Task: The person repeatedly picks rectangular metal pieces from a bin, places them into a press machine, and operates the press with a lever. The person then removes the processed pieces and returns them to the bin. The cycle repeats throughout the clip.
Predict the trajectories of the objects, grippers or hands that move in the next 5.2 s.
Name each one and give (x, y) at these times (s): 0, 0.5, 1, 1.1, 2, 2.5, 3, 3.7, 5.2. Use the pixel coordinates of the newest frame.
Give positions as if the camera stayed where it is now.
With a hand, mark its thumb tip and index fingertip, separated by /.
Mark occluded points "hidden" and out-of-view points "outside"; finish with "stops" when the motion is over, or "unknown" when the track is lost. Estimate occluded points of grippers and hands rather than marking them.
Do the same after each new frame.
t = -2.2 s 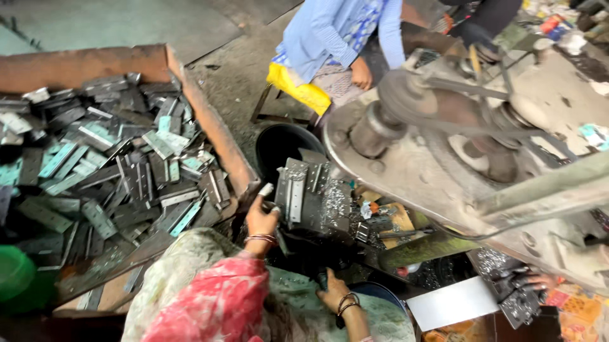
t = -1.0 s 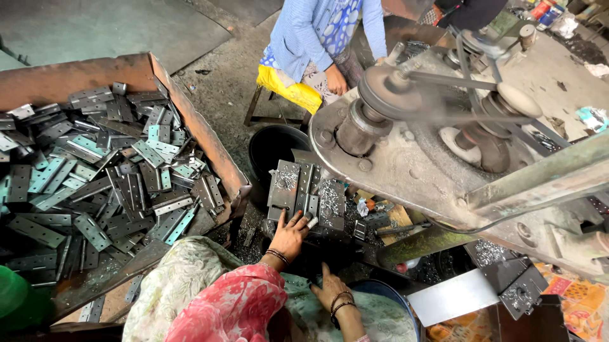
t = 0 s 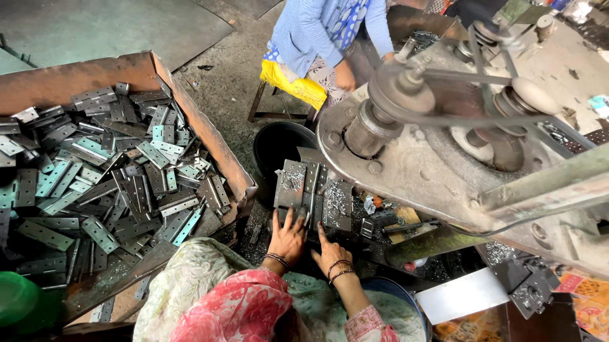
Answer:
metal lever with dark grip: (326, 270) (329, 272) (328, 276) (324, 286) (320, 285) (327, 281) (324, 279) (321, 281) hidden
steel hinge with holes: (315, 179) (317, 171) (318, 172) (318, 171) (311, 161) hidden hidden hidden hidden
steel hinge with holes: (312, 209) (314, 203) (313, 203) (313, 201) (307, 189) (316, 181) (315, 177) (315, 173) (331, 207)
left hand: (305, 235)/(304, 224) (313, 226)/(308, 220) (311, 223)/(305, 219) (310, 223)/(306, 216) (309, 213)/(308, 204) (309, 203)/(308, 196) (309, 199)/(308, 195) (312, 191)/(310, 184) (306, 209)/(309, 190)
right hand: (311, 254)/(321, 222) (326, 294)/(337, 265) (325, 293)/(338, 275) (321, 298)/(335, 279) (316, 299)/(327, 281) (322, 295)/(333, 280) (322, 295)/(333, 279) (318, 296)/(329, 280) (338, 227)/(341, 216)

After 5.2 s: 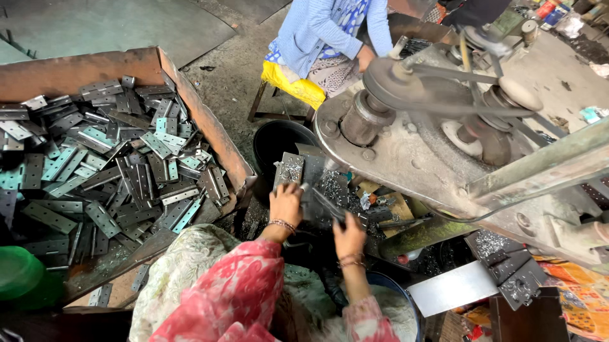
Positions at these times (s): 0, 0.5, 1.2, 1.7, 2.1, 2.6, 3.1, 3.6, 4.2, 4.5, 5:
metal lever with dark grip: hidden (314, 252) (316, 278) (314, 280) (321, 274) (314, 282) (315, 280) (319, 256) (325, 254) (324, 253) (312, 253)
steel hinge with holes: (327, 204) (312, 203) (311, 194) (312, 182) (313, 180) (313, 180) (314, 172) stops
steel hinge with holes: hidden hidden hidden hidden hidden hidden hidden hidden (176, 223) (172, 219) (263, 190)
left hand: (303, 204)/(306, 186) (308, 223)/(304, 216) (305, 215)/(303, 209) (306, 208)/(304, 201) (307, 201)/(305, 196) (305, 206)/(305, 197) (306, 200)/(306, 192) (271, 198)/(271, 177) (183, 221)/(175, 203) (175, 212)/(158, 201) (244, 192)/(231, 180)
right hand: (334, 224)/(338, 214) (318, 264)/(324, 241) (314, 295)/(327, 269) (310, 297)/(322, 276) (318, 291)/(330, 269) (311, 295)/(323, 272) (310, 296)/(325, 272) (324, 287)/(335, 259) (341, 289)/(350, 263) (337, 289)/(347, 265) (321, 286)/(331, 263)

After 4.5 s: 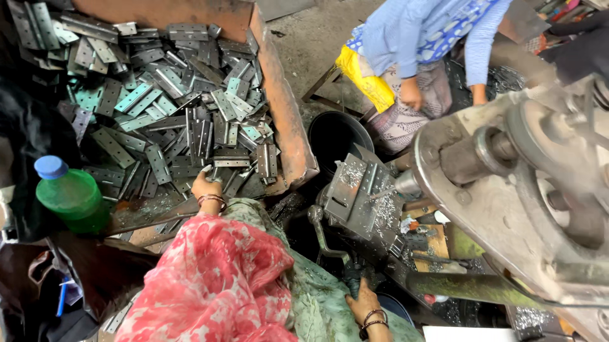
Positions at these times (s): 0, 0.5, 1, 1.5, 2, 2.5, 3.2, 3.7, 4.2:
metal lever with dark grip: (344, 256) (334, 253) (336, 267) (338, 272) (323, 281) (334, 276) (336, 277) (332, 276) (324, 283)
steel hinge with holes: (375, 180) (375, 180) (375, 180) (372, 174) (372, 171) (371, 164) (375, 159) hidden hidden
steel hinge with holes: (215, 178) (311, 180) (352, 207) (354, 199) (353, 196) (354, 189) (363, 181) stops
left hand: (220, 172)/(208, 157) (293, 175)/(284, 160) (345, 226)/(354, 210) (340, 217)/(359, 207) (341, 219)/(354, 211) (343, 208)/(343, 202) (352, 200)/(349, 195) (351, 198)/(349, 192) (354, 190)/(356, 181)
right hand: (347, 296)/(363, 276) (334, 288)/(349, 269) (330, 286)/(345, 270) (332, 291)/(349, 270) (317, 295)/(330, 280) (326, 291)/(343, 274) (329, 291)/(346, 273) (324, 292)/(343, 272) (317, 292)/(335, 273)

